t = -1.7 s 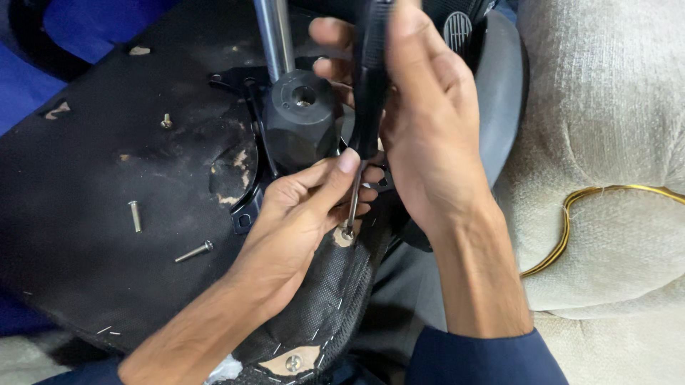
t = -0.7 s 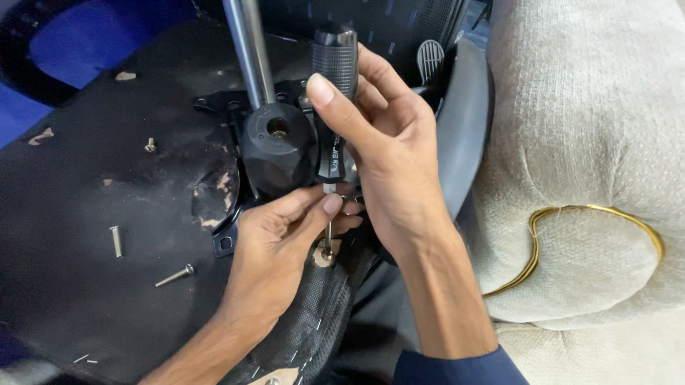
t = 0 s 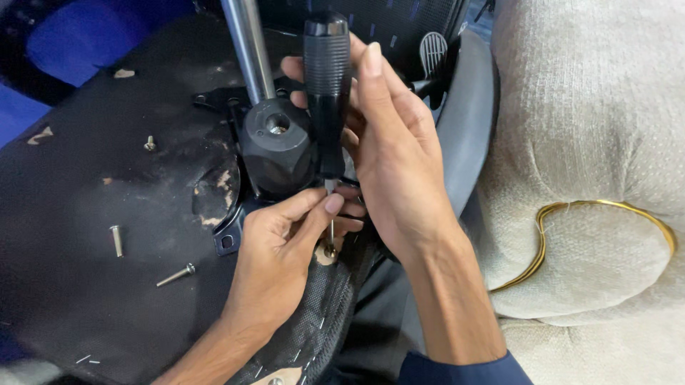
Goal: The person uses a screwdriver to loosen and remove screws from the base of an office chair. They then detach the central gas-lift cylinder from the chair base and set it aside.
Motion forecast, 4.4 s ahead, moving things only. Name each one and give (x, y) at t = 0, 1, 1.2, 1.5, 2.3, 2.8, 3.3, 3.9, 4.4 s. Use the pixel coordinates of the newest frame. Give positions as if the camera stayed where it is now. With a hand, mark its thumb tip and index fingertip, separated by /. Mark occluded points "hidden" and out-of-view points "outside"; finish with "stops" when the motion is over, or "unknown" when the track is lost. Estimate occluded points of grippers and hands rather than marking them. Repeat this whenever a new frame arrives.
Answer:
black-handled screwdriver: (330, 135) (332, 137) (332, 134) (334, 140) (336, 138) (343, 140) (341, 144) stops
right hand: (367, 59)/(326, 42) (321, 81)/(313, 59) (369, 45)/(316, 41) (331, 96)/(326, 57) (370, 60)/(322, 59) (353, 67)/(315, 52) (335, 89)/(325, 58) (329, 92)/(319, 48) (329, 92)/(324, 53)

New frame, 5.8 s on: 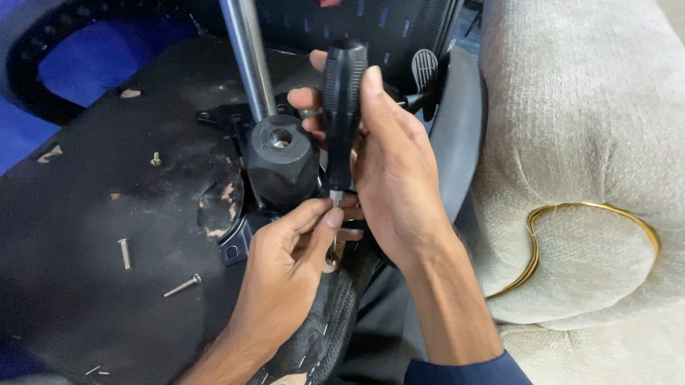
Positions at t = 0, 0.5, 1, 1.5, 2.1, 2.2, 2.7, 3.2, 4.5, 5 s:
right hand: (370, 71)/(319, 66) (376, 68)/(318, 73) (371, 72)/(320, 69) (370, 73)/(319, 81) (355, 81)/(311, 65) (341, 78)/(305, 74) (347, 85)/(313, 73) (354, 84)/(311, 75) (327, 96)/(314, 56) (340, 86)/(319, 69)

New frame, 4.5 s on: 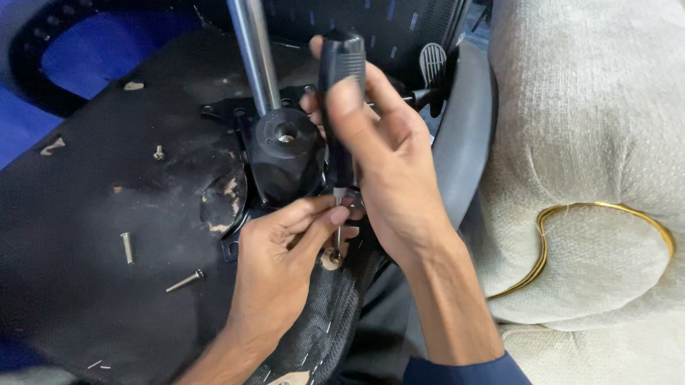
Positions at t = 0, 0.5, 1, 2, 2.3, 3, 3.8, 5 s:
silver screw: (335, 258) (334, 257) (335, 257) (335, 257) (334, 258) (336, 256) (344, 269) (335, 273)
left hand: (340, 213)/(352, 199) (337, 211)/(348, 198) (340, 213)/(352, 197) (341, 212)/(352, 199) (347, 215)/(350, 199) (347, 214)/(352, 199) (341, 215)/(357, 208) (341, 224)/(360, 212)
right hand: (331, 88)/(317, 48) (343, 79)/(322, 61) (332, 91)/(315, 57) (328, 111)/(328, 62) (360, 73)/(319, 53) (325, 109)/(333, 60) (383, 82)/(329, 52) (352, 93)/(338, 46)

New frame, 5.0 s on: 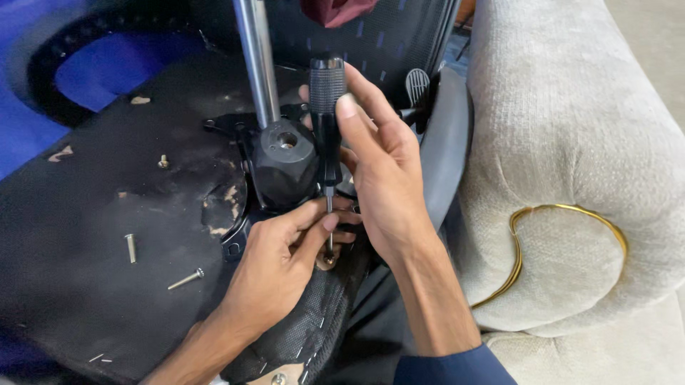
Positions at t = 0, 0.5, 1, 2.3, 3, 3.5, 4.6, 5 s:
black-handled screwdriver: (329, 157) (332, 155) (333, 156) (328, 156) (336, 156) stops
left hand: (335, 219)/(353, 210) (339, 222)/(352, 216) (338, 219)/(353, 206) (339, 221)/(345, 205) (340, 218)/(356, 206) (301, 209)/(319, 197) (186, 193)/(263, 214) (215, 211)/(229, 249)
right hand: (346, 105)/(336, 67) (348, 93)/(328, 72) (354, 90)/(324, 79) (326, 112)/(327, 67) (370, 81)/(325, 64) (360, 85)/(330, 66) (379, 70)/(329, 62) (342, 101)/(335, 67)

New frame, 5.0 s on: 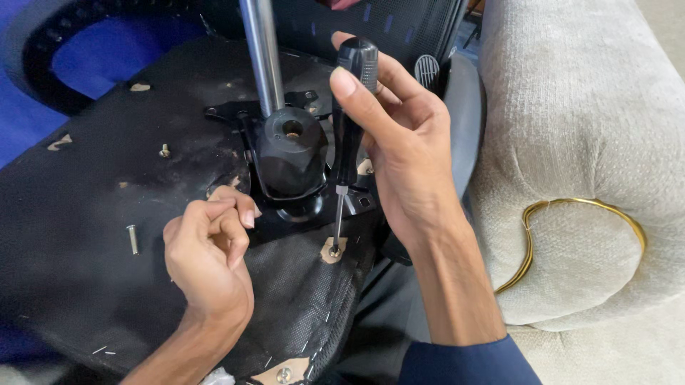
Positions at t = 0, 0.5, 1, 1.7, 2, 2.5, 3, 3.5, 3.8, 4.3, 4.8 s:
left hand: (214, 204)/(229, 243) (257, 209)/(232, 204) (241, 228)/(238, 213) (277, 230)/(265, 216) (275, 252)/(287, 207) (342, 219)/(328, 189) (343, 213)/(355, 191) (342, 214)/(354, 196) (345, 215)/(351, 200) (342, 219)/(351, 204) (342, 212)/(351, 206)
right hand: (351, 87)/(342, 51) (350, 87)/(343, 47) (349, 88)/(345, 40) (335, 79)/(334, 39) (366, 66)/(345, 32) (376, 58)/(345, 35) (369, 72)/(341, 35) (370, 66)/(335, 49) (338, 92)/(336, 60) (332, 102)/(348, 54) (328, 102)/(338, 66)

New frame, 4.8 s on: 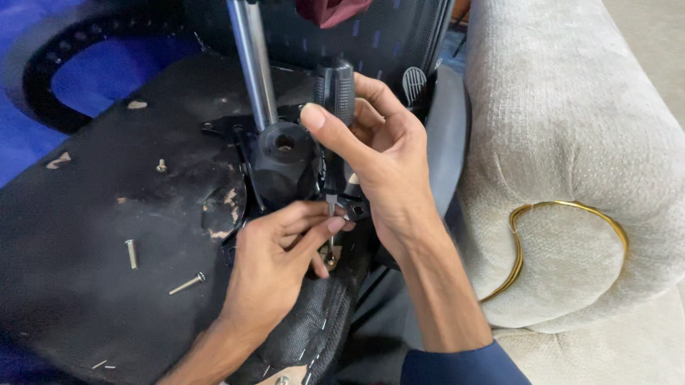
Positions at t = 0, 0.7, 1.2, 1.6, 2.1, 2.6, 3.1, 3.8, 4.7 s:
black-handled screwdriver: (333, 160) (327, 156) (324, 156) (320, 160) (325, 156) (321, 156) stops
silver screw: (330, 261) (336, 254) (337, 257) (338, 257) (339, 254) (342, 250) (346, 249) (342, 245) (338, 242)
left hand: (335, 219)/(345, 212) (330, 217)/(347, 212) (328, 216)/(345, 203) (328, 221)/(337, 210) (332, 221)/(336, 211) (335, 228)/(340, 210) (330, 225)/(332, 204) stops
right hand: (316, 115)/(326, 80) (358, 82)/(320, 72) (351, 91)/(314, 79) (317, 121)/(313, 84) (323, 115)/(323, 78) (310, 109)/(312, 75) (316, 107)/(321, 75) (333, 99)/(307, 84) (316, 103)/(319, 72)

